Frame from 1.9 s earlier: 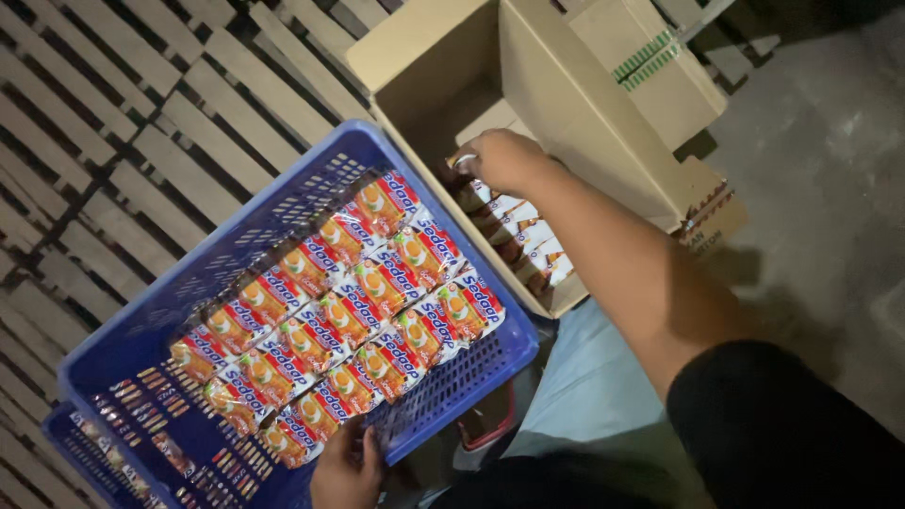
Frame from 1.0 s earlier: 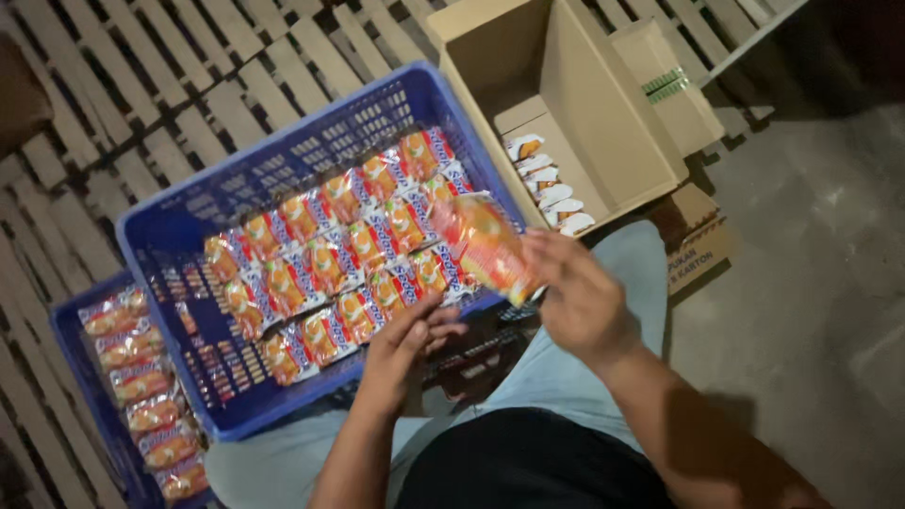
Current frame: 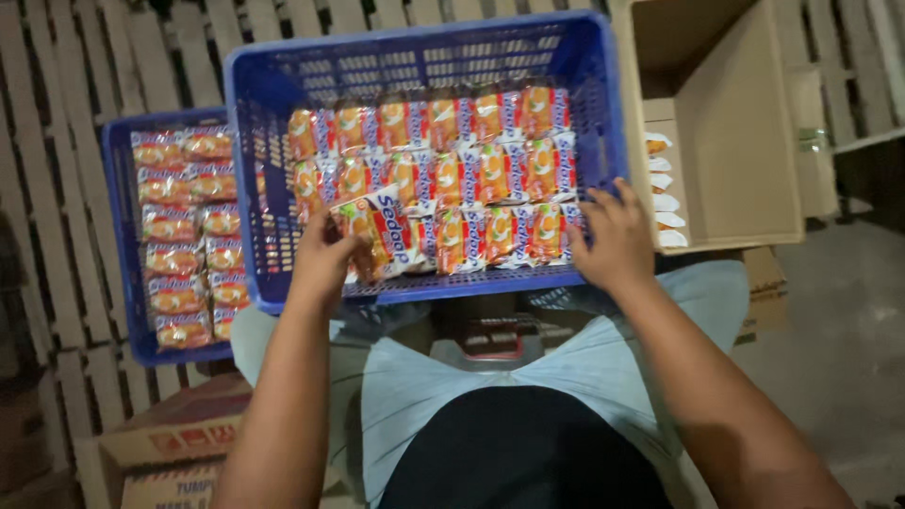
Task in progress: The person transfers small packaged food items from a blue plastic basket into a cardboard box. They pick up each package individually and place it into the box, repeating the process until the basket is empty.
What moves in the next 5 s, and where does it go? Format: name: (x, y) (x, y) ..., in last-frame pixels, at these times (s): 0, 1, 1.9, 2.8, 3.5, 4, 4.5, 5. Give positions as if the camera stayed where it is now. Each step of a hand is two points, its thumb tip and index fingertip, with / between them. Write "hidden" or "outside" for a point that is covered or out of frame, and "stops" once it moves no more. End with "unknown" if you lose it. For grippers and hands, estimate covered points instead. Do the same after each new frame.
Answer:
Sedaap noodle packet: (375, 233) (418, 247) stops
Sedaap noodle packet: (658, 143) (658, 143) (658, 143) (624, 123) (685, 114) (621, 225) (540, 258) (356, 247)
left hand: (370, 238)/(350, 204) (411, 262)/(404, 249) (463, 272)/(456, 267) (445, 276)/(443, 272) (465, 271)/(457, 269) (554, 280)/(555, 239) (530, 285)/(527, 252) (348, 258)/(330, 236)
right hand: (570, 226)/(582, 206) (586, 226)/(585, 222) (686, 154)/(685, 152) (640, 129)/(647, 109) (721, 158)/(717, 143) (656, 277)/(651, 269) (580, 302)/(576, 289) (576, 243)/(581, 225)

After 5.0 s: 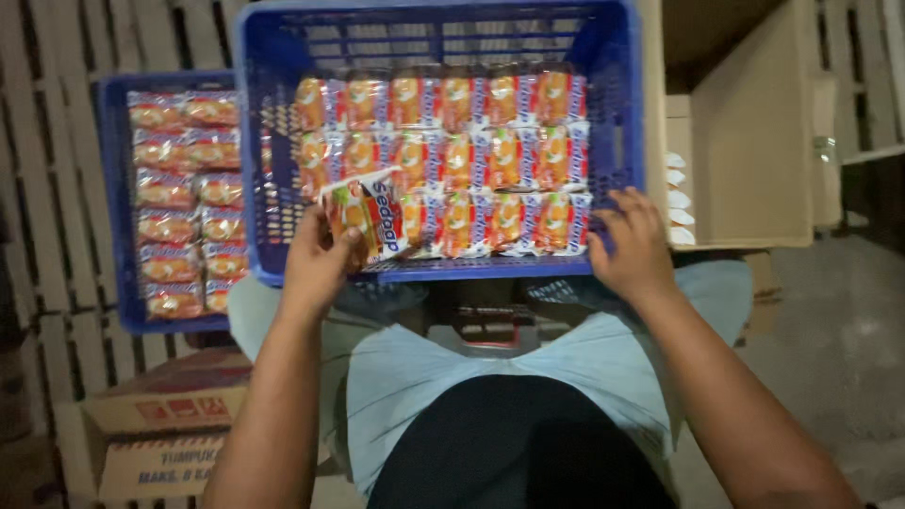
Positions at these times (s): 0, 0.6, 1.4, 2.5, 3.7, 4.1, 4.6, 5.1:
Sedaap noodle packet: (676, 161) (676, 161) (676, 161) (676, 161) (663, 131) (720, 98) (651, 216) (551, 269)
left hand: (356, 229)/(340, 205) (346, 223)/(345, 209) (360, 245)/(362, 211) (480, 249)/(461, 253) (478, 247)/(463, 254) (480, 247)/(466, 253) (484, 242)/(474, 235) (515, 293)/(515, 253)
right hand: (590, 231)/(598, 212) (593, 222)/(596, 212) (600, 222)/(600, 216) (615, 232)/(613, 223) (658, 142)/(668, 148) (739, 124)/(738, 112) (676, 252)/(672, 219) (575, 304)/(577, 252)

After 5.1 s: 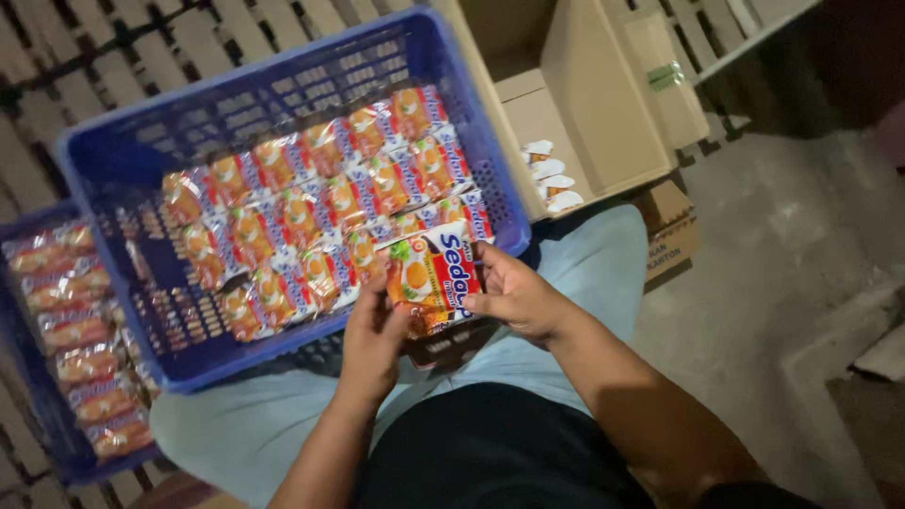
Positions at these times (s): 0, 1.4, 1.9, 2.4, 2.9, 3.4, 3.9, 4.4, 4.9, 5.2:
Sedaap noodle packet: (431, 279) (252, 304) (255, 300) (233, 296) (240, 292) (242, 291) (257, 289) (231, 295) (239, 311) (239, 311)
left hand: (403, 314)/(399, 275) (216, 295)/(209, 298) (242, 308)/(230, 301) (282, 318)/(247, 278) (259, 311)/(242, 281) (263, 297)/(233, 283) (264, 277)/(231, 284) (258, 305)/(234, 299) (386, 288)/(375, 266) (396, 275)/(376, 256)
right hand: (459, 304)/(448, 254) (478, 242)/(481, 238) (479, 244)/(481, 240) (478, 243)/(479, 240) (480, 243)/(482, 240) (480, 243)/(481, 239) (484, 243)/(485, 240) (478, 244)/(478, 239) (467, 250)/(464, 242) (519, 242)/(518, 218)

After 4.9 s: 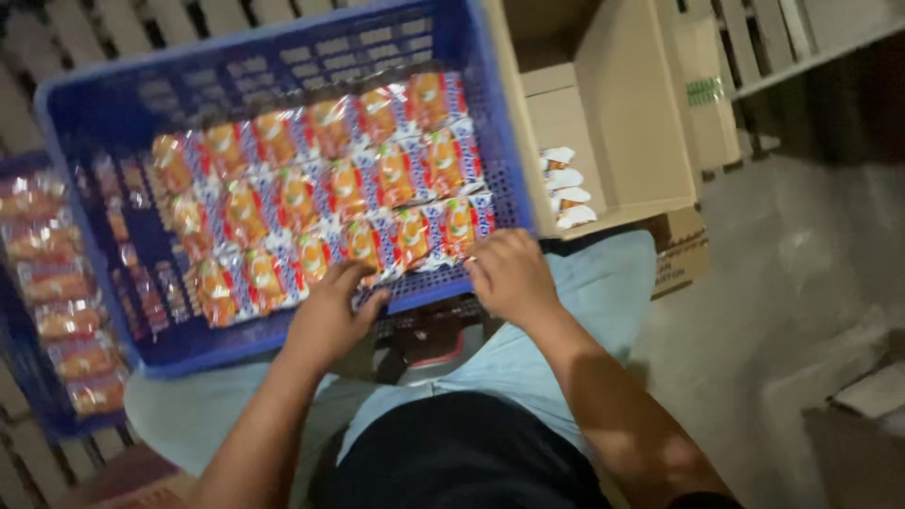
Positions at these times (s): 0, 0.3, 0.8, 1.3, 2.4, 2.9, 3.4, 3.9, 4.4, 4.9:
Sedaap noodle packet: (557, 158) (557, 158) (557, 158) (543, 161) (493, 247) (387, 247) (372, 152) (439, 91) stops
left hand: (382, 298)/(373, 272) (394, 283)/(374, 259) (388, 283)/(376, 265) (392, 279)/(379, 265) (423, 285)/(431, 260) (373, 265)/(366, 240) (368, 161)/(353, 140) (440, 93)/(407, 71) (444, 124)/(441, 93) (416, 217)/(412, 164)
right hand: (472, 266)/(469, 256) (528, 273)/(530, 248) (587, 170)/(577, 153) (554, 172)/(544, 166) (497, 296)/(516, 253) (473, 285)/(463, 268) (481, 242)/(485, 236) stops

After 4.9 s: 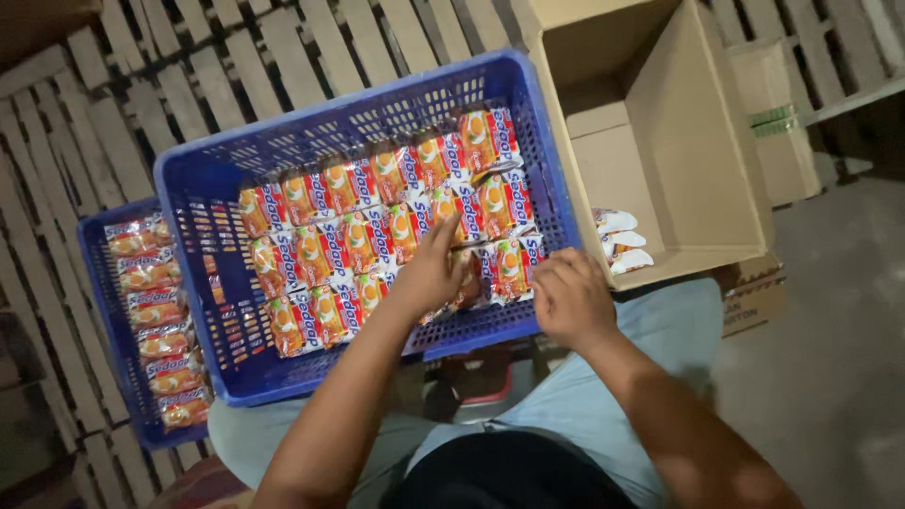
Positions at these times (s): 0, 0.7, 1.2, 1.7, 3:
Sedaap noodle packet: (614, 221) (614, 221) (603, 221) (597, 196) (478, 324)
left hand: (465, 264)/(461, 213) (394, 337)/(383, 312) (392, 336)/(382, 315) (393, 332)/(387, 318) (461, 345)/(434, 317)
right hand: (532, 285)/(535, 285) (619, 252)/(607, 247) (593, 204)/(622, 222) (596, 208)/(611, 192) (491, 362)/(514, 307)

